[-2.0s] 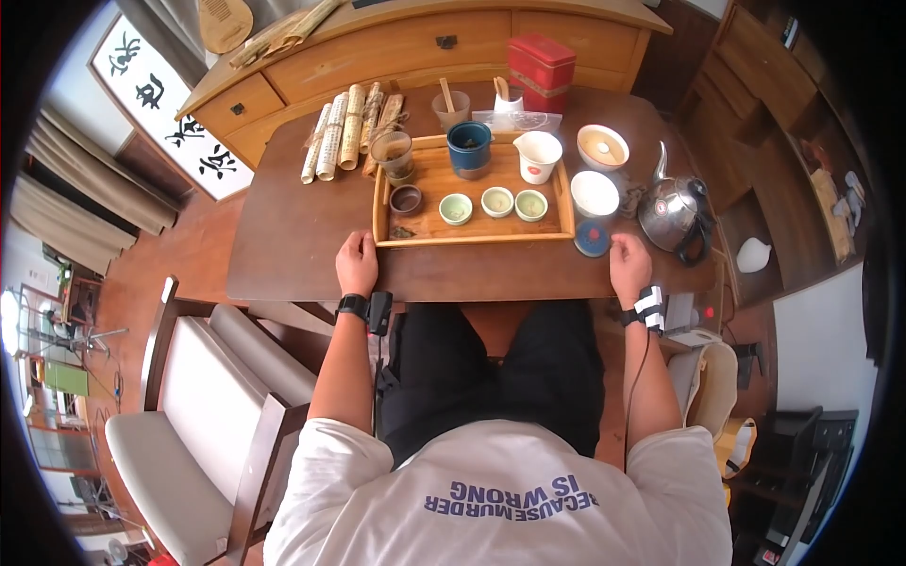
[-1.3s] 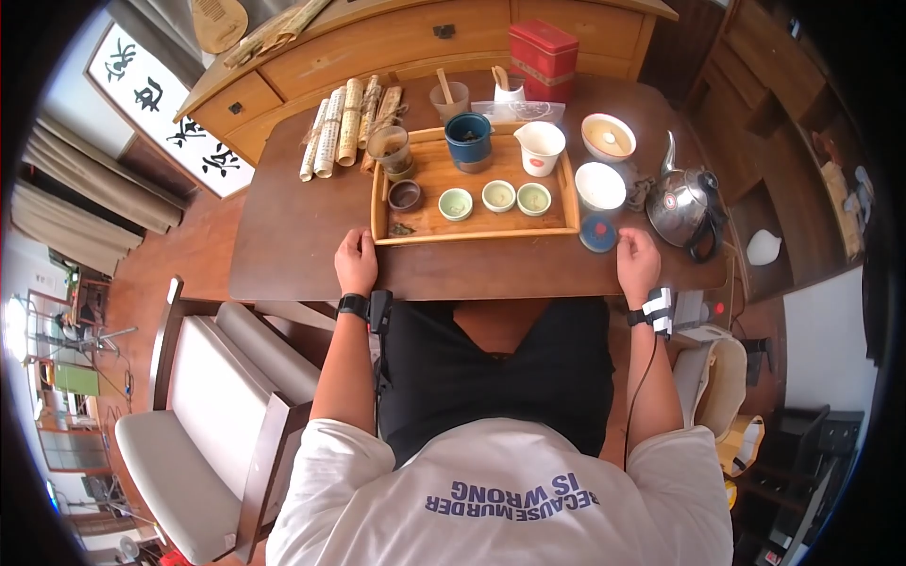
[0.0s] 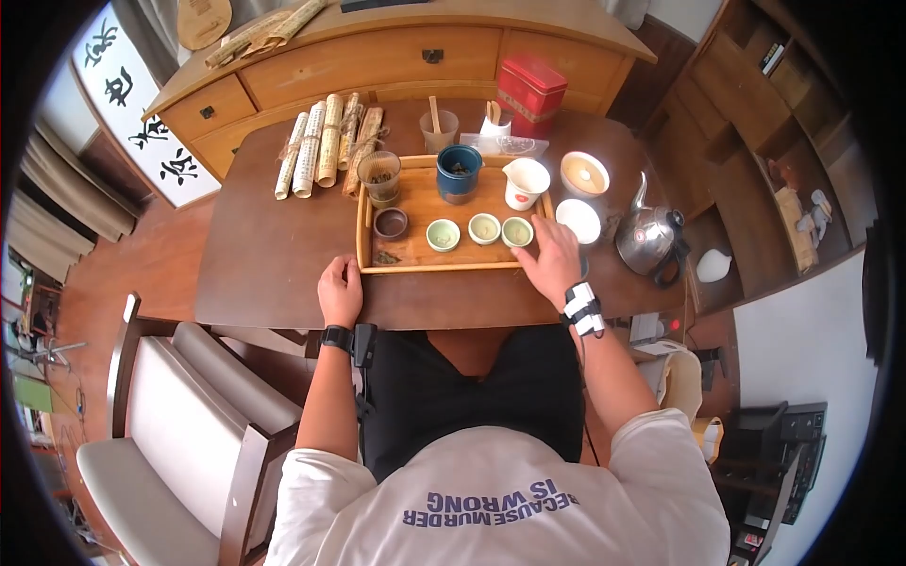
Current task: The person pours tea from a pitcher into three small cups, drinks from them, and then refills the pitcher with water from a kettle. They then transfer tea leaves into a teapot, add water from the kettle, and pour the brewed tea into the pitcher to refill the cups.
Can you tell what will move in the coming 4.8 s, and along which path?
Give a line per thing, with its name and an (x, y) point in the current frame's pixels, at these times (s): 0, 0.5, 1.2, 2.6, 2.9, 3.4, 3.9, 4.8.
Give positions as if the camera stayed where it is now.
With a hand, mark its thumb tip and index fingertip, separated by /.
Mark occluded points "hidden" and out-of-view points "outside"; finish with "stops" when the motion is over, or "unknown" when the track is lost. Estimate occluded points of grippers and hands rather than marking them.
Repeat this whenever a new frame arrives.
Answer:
small pale green teacup: (517, 232) (521, 232) (601, 221) (519, 231) stops
small pale green teacup: (484, 229) (484, 229) (484, 229) (484, 229) (485, 229) (512, 220) (598, 220) (499, 225)
right hand: (521, 249)/(538, 219) (515, 244)/(533, 214) (591, 230)/(614, 203) (512, 246)/(521, 210) (480, 246)/(490, 208) (503, 234)/(517, 197) (591, 229)/(607, 197) (498, 242)/(501, 202)

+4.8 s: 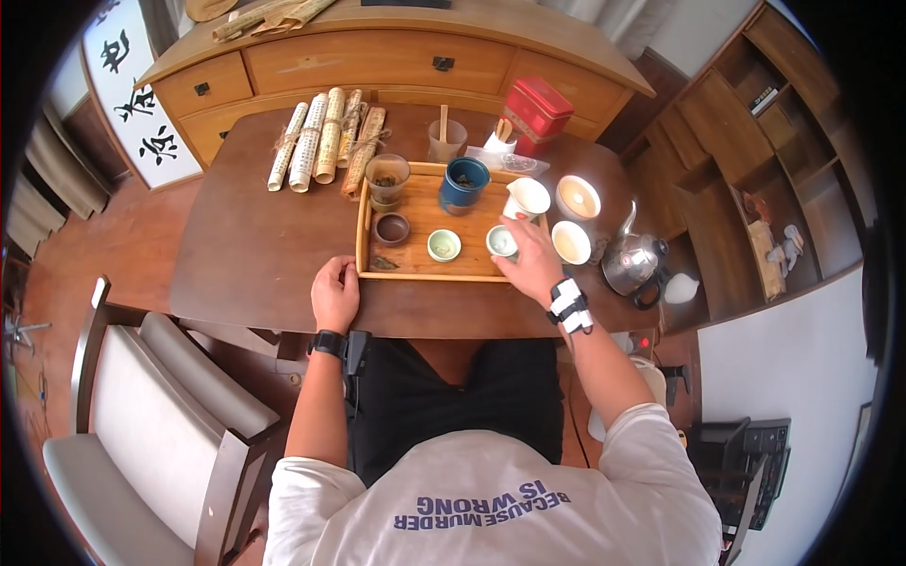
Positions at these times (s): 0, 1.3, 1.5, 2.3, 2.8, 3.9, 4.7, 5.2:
small pale green teacup: (501, 241) (483, 244) stops
small pale green teacup: (443, 246) (537, 237) (581, 243) (530, 238) (449, 244) stops
right hand: (500, 257)/(507, 218) (529, 251)/(542, 213) (573, 254)/(590, 221) (529, 252)/(534, 214) (449, 259)/(455, 219) (587, 283)/(587, 282) stops

